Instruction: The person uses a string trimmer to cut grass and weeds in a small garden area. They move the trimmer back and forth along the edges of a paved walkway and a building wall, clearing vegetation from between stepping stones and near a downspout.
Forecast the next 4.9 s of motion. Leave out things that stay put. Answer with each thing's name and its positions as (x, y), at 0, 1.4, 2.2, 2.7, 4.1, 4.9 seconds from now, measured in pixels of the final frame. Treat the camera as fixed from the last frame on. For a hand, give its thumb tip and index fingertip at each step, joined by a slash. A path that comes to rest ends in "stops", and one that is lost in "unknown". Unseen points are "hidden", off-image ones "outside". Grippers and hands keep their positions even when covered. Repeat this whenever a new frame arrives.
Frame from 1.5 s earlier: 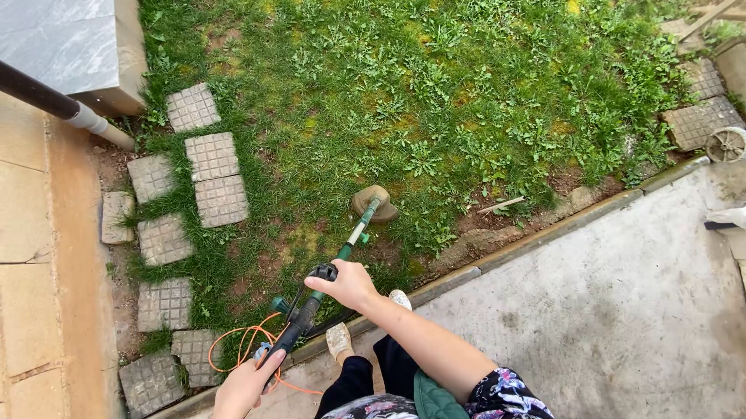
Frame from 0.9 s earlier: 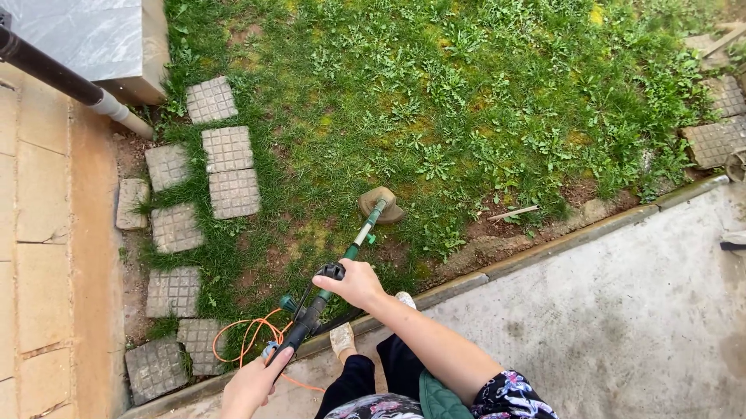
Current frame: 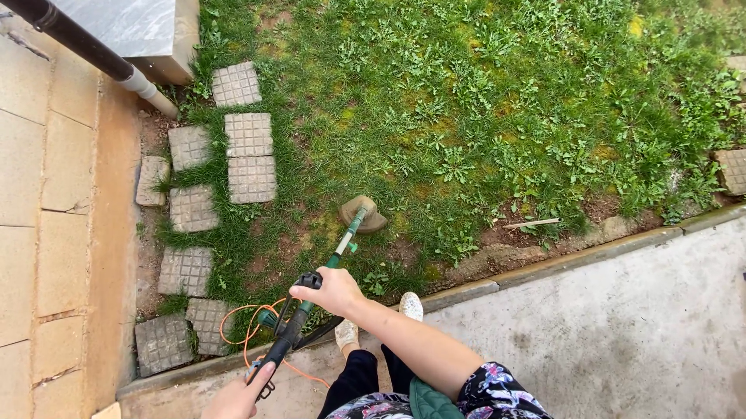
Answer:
green and black string trimmer: (324, 274) (324, 243) (309, 282) (376, 294) (405, 335) (363, 329)
orange extension cord: (253, 328) (281, 327) (263, 357) (302, 364) (332, 363) (306, 332)
left hand: (271, 361)/(257, 403) (280, 302)/(268, 330) (248, 334)/(221, 379) (314, 323)/(279, 351) (352, 383)/outside (295, 307)/(288, 339)
right hand: (291, 291)/(320, 292) (310, 233)/(330, 243) (288, 266)/(315, 275) (372, 274)/(389, 288) (401, 317)/(409, 324) (334, 366)/(353, 349)

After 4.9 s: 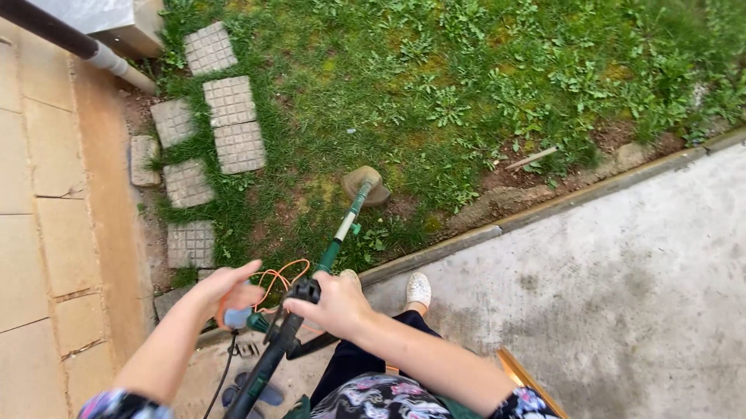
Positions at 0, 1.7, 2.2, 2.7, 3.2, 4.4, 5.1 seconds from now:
green and black string trimmer: (321, 270) (276, 334) (297, 280) (287, 286) (313, 252) (351, 220) (323, 250)
orange extension cord: (277, 282) hidden hidden (257, 286) (257, 274) (239, 317) (244, 283)
right hand: (289, 307)/(314, 291) (306, 277)/(319, 275) (258, 293)/(275, 279) (329, 199)/(337, 197) (301, 262)/(299, 258) (379, 202)/(393, 217) (321, 253)/(334, 255)

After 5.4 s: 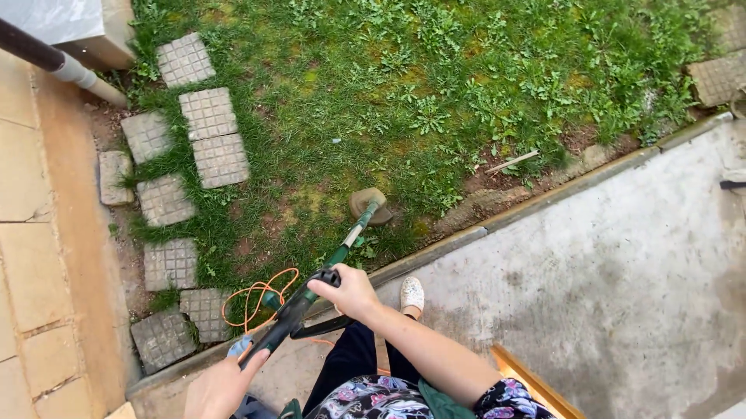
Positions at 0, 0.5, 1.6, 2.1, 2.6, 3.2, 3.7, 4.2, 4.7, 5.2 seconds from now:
green and black string trimmer: (326, 268) (344, 255) (389, 229) (386, 220) (398, 208) (451, 169) (487, 169) (521, 182) (493, 184) (481, 172)
orange extension cord: (256, 303) (267, 305) (318, 281) (327, 296) (352, 283) (387, 262) (434, 242) (459, 233) (450, 233) (441, 225)
left hand: (265, 350)/(247, 352) (273, 319)/(245, 341) (325, 288)/(306, 332) (282, 337)/(296, 291) (329, 262)/(309, 315) (389, 200)/(369, 242) (413, 179)/(378, 206) (459, 183)/(417, 207) (420, 188)/(383, 210) (421, 194)/(395, 233)
right hand: (311, 284)/(328, 287) (329, 262)/(349, 272) (372, 212)/(391, 222) (372, 200)/(389, 213) (381, 185)/(394, 197) (441, 130)/(455, 147) (494, 133)/(505, 153) (534, 149)/(536, 172) (503, 146)/(506, 168) (481, 131)/(486, 150)

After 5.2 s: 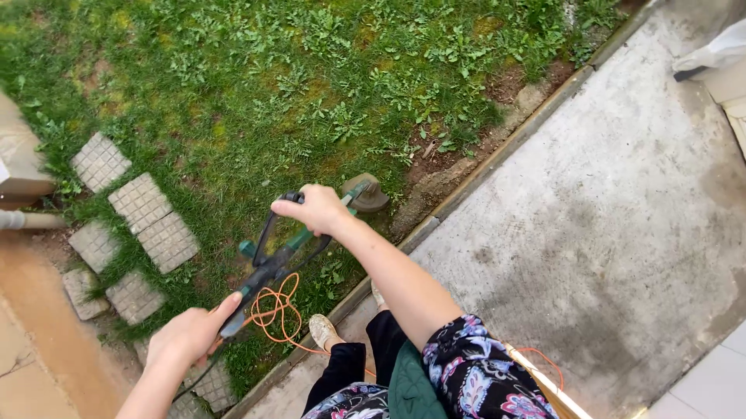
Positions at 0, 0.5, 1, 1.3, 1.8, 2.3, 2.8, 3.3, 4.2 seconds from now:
green and black string trimmer: (300, 239) (302, 216) (246, 285) (197, 357) outside outside (165, 397) outside outside
orange extension cord: (275, 310) (250, 337) (199, 362) (168, 387) (162, 383) (169, 373) (183, 397) outside (203, 415)
left hand: (238, 290)/(213, 348) (254, 269)/(246, 319) (192, 347)/(185, 388) outside outside outside outside outside outside
right hand: (272, 205)/(298, 214) (285, 186)/(308, 185) (232, 254)/(257, 252) (184, 329)/(217, 323) outside outside (149, 376)/(183, 379) (84, 417)/(118, 417) outside

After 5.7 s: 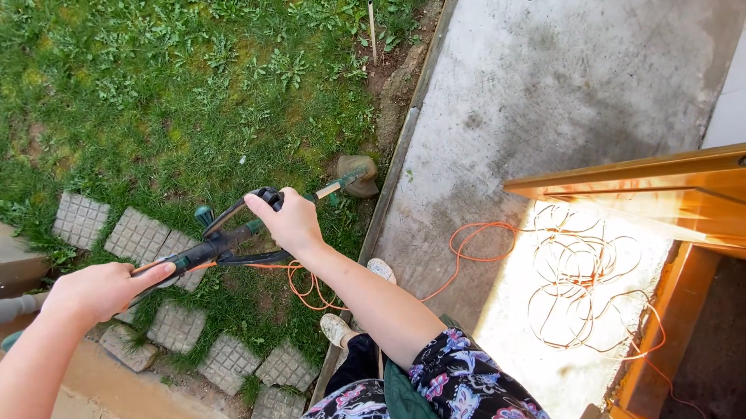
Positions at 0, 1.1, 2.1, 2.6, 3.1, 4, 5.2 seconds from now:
green and black string trimmer: (254, 227) (194, 352) (198, 293) (175, 274) (165, 342) (138, 306) (40, 240)
orange extension cord: (310, 285) (276, 308) (234, 305) (215, 305) (213, 339) (214, 288) (102, 299)
left hand: (172, 263)/(126, 305) outside/(134, 417) (194, 378)/outside (197, 345)/(237, 377) (192, 417)/outside (204, 385)/(205, 375) (46, 311)/(101, 343)
right hand: (248, 198)/(274, 214) (148, 339)/(183, 341) (143, 297)/(181, 280) (134, 277)/(156, 255) (116, 362)/(145, 331) (49, 331)/(90, 305) outside/(30, 229)

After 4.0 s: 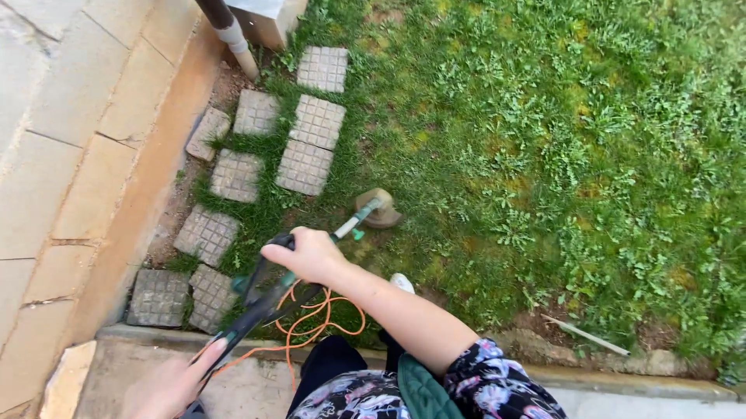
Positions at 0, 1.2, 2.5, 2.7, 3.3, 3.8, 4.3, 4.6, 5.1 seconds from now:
green and black string trimmer: (291, 276) (349, 192) (265, 244) (291, 213) (324, 134) (329, 127) (346, 108) (360, 55) outside
orange extension cord: (315, 317) (301, 269) (289, 293) (311, 264) (305, 205) (320, 199) (313, 184) (322, 131) (330, 68)
left hand: (215, 366)/(221, 344) (282, 230)/(251, 270) (229, 404)/(221, 346) (270, 352)/(258, 318) (304, 204)/(310, 260) (304, 200)/(307, 259) (336, 240)/(330, 205) (350, 123)/(365, 175) outside/(362, 46)
right hand: (265, 249)/(292, 258) (340, 163)/(356, 175) (214, 200)/(244, 205) (247, 163)/(276, 168) (292, 101)/(316, 109) (297, 92)/(322, 100) (314, 52)/(335, 64) (327, 12)/(347, 25) outside

